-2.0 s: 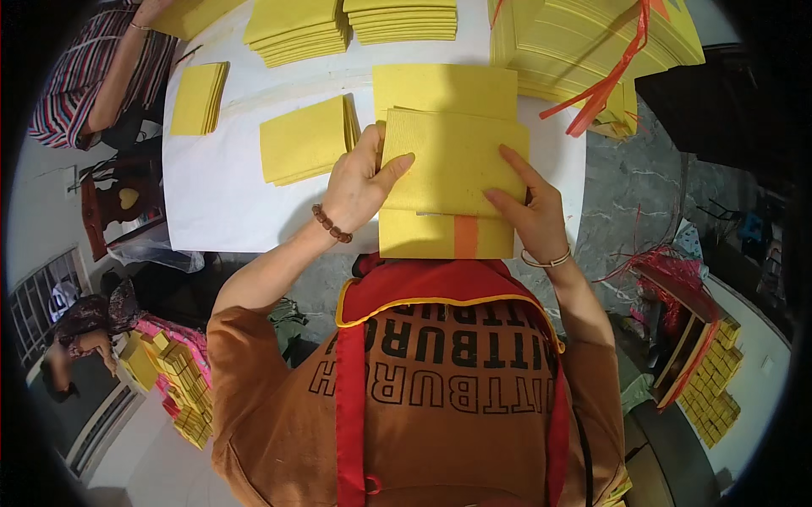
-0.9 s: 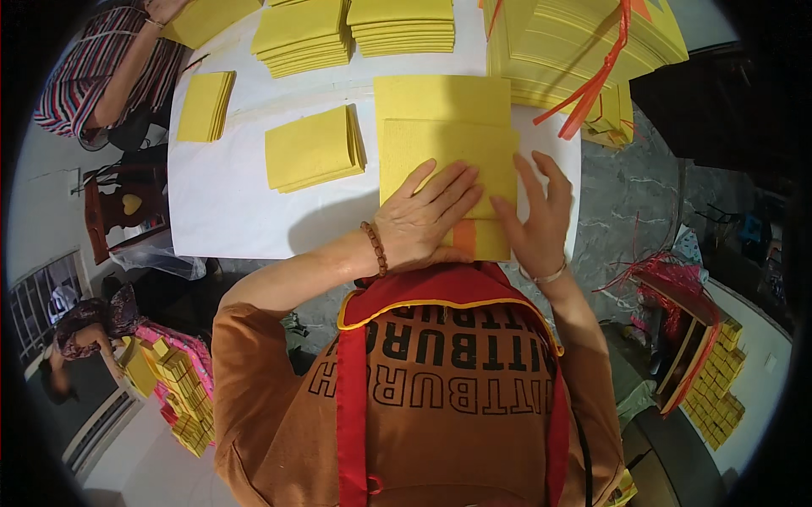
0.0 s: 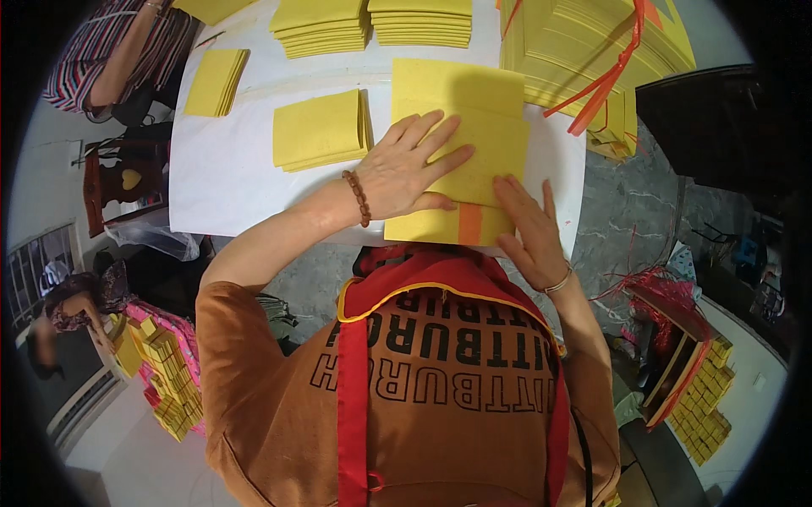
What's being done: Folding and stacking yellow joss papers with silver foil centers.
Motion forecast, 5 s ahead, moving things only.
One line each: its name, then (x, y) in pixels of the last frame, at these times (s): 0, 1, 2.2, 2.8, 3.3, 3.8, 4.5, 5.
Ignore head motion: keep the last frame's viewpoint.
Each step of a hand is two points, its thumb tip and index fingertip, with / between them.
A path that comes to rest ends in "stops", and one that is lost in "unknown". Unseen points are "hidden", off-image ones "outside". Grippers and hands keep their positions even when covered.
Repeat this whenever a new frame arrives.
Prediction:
yellow joss paper bundle with silver foil: (462, 158) (322, 123) (313, 121) stops
yellow joss paper bundle with silver foil: hidden (463, 147) (457, 149) (456, 146) (457, 144) (457, 143) (462, 171) (462, 198)
left hand: (448, 199)/(466, 145) (319, 153)/(334, 117) (426, 244)/(442, 209) (426, 215)/(427, 213) (425, 197)/(425, 199) (422, 192)/(422, 198) (393, 214)/(422, 200) (403, 242)/(423, 232)
right hand: (489, 246)/(493, 192) (538, 197)/(527, 173) (500, 195)/(495, 187) (512, 186)/(495, 187) (498, 203)/(495, 184) (499, 197)/(498, 179) (508, 225)/(507, 206) (493, 251)/(475, 225)

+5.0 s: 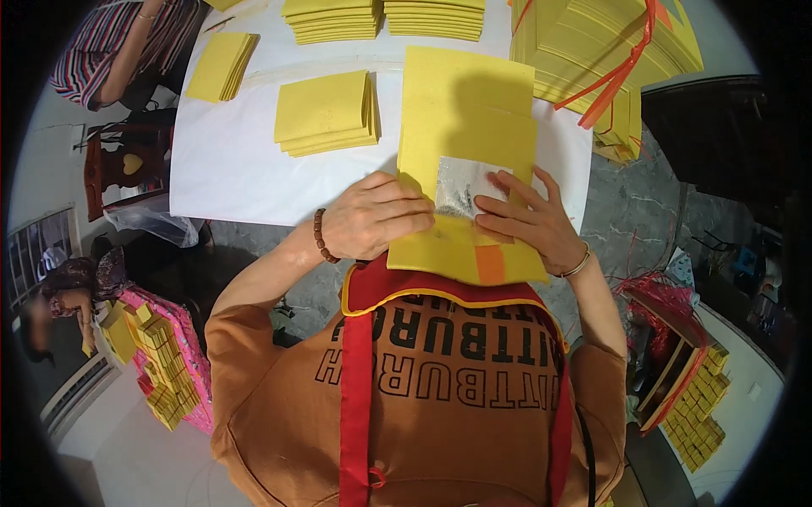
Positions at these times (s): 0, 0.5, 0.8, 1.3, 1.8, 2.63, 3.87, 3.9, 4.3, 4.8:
yellow joss paper bundle with silver foil: (469, 188) (480, 156) (474, 151) (470, 151) (471, 153) (468, 151) (326, 112) (326, 113) (322, 105) (320, 106)
left hand: (409, 229)/(430, 219) (432, 157)/(428, 155) (428, 145)/(416, 138) (421, 145)/(408, 110) (481, 181)/(498, 138) (459, 204)/(483, 169) (340, 151)/(342, 115) (342, 153)/(342, 116) (335, 146)/(339, 106) (432, 232)/(447, 200)
right hand: (499, 243)/(482, 215) (502, 198)/(501, 173) (506, 181)/(519, 141) (503, 180)/(514, 144) (502, 180)/(511, 142) (522, 215)/(515, 183) (516, 194)/(510, 170) (515, 193)/(509, 170) (519, 195)/(503, 174) (523, 189)/(499, 183)

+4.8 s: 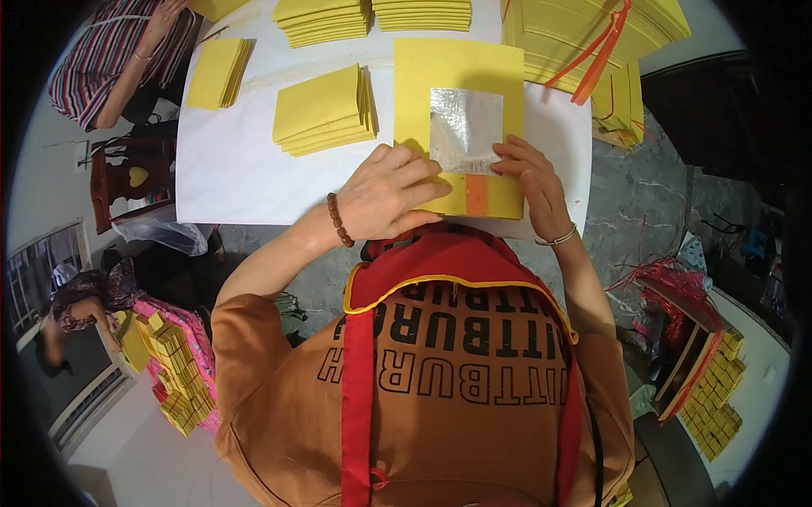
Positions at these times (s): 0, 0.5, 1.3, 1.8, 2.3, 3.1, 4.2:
left hand: (433, 220)/(446, 187) (436, 180)/(433, 176) (431, 167)/(429, 172) (430, 166)/(429, 172) (427, 168)/(426, 176) (428, 173)/(438, 141) (428, 188)/(437, 148)
right hand: (522, 171)/(498, 167) (534, 166)/(501, 167) (501, 195)/(500, 155) (502, 219)/(543, 159) (513, 209)/(520, 199) (505, 185)/(551, 133) (507, 171)/(512, 133)

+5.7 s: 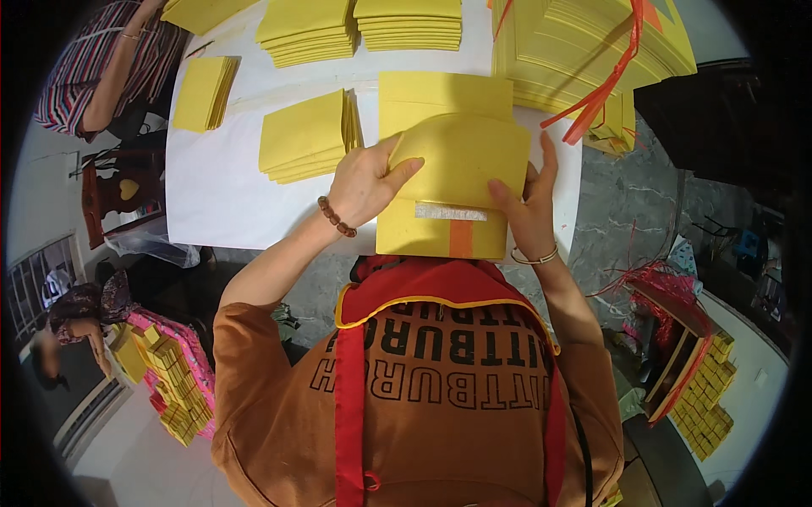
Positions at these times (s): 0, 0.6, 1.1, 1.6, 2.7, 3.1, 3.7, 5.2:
yellow joss paper bundle with silver foil: (461, 161) (451, 150) (452, 152) (452, 153) (446, 164) (301, 105) (308, 134) (296, 128)
left hand: (422, 165)/(412, 146) (414, 149)/(394, 128) (412, 144)/(382, 89) (441, 200)/(460, 183) (450, 195)/(478, 157) (301, 123)/(312, 84) (321, 168)/(325, 132) (422, 249)/(433, 219)
right hand: (497, 178)/(504, 148) (485, 183)/(490, 154) (482, 182)/(492, 152) (485, 185)/(494, 154) (516, 222)/(516, 189) (512, 218)/(517, 187) (492, 224)/(485, 208) (501, 210)/(491, 203)

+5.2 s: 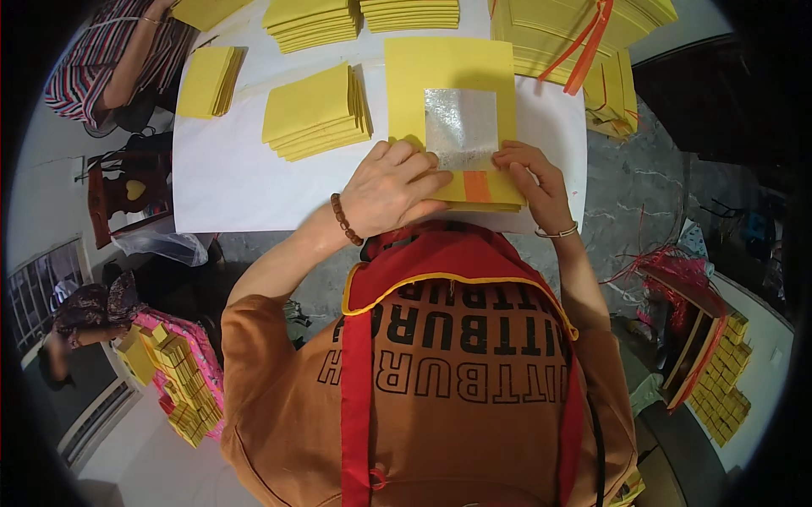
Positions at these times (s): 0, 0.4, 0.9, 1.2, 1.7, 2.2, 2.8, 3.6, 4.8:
yellow joss paper bundle with silver foil: (455, 123) (455, 125) (454, 121) (455, 119) (454, 119) (456, 120) (460, 165) (457, 132) (454, 128)
left hand: (434, 209)/(445, 177) (436, 212)/(452, 179) (443, 168)/(441, 159) (439, 154)/(436, 155) (437, 154)/(436, 155) (413, 198)/(437, 145) (414, 200)/(433, 184) (418, 127)/(410, 120) (404, 137)/(407, 111)
right hand: (512, 168)/(501, 162) (518, 168)/(502, 163) (534, 156)/(503, 156) (535, 156)/(508, 147) (527, 160)/(509, 143) (499, 165)/(497, 140) (499, 213)/(476, 186) (494, 148)/(500, 114) (492, 137)/(505, 108)

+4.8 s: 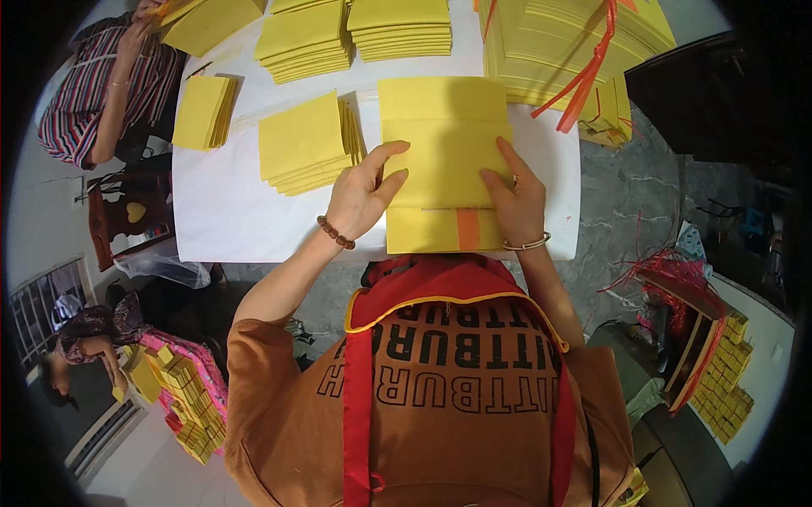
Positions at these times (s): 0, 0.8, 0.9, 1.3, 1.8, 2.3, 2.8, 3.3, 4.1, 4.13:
yellow joss paper bundle with silver foil: (448, 164) (444, 160) (443, 160) (443, 161) (435, 170) (302, 124) (308, 146) (299, 142) stops
left hand: (400, 177)/(402, 150) (458, 193)/(476, 148) (454, 193)/(473, 149) (423, 202)/(438, 179) (440, 211)/(461, 177) (299, 145)/(310, 108) (312, 176)/(318, 140) (316, 180)/(315, 128) (438, 256)/(442, 204) (438, 255)/(442, 199)
right hand: (486, 173)/(498, 142) (457, 236)/(464, 187) (451, 245)/(455, 196) (449, 249)/(450, 201) (499, 221)/(496, 181) (540, 198)/(531, 177) (527, 199)/(520, 182) (523, 190)/(518, 169) (512, 206)/(510, 174) (515, 207)/(515, 172)

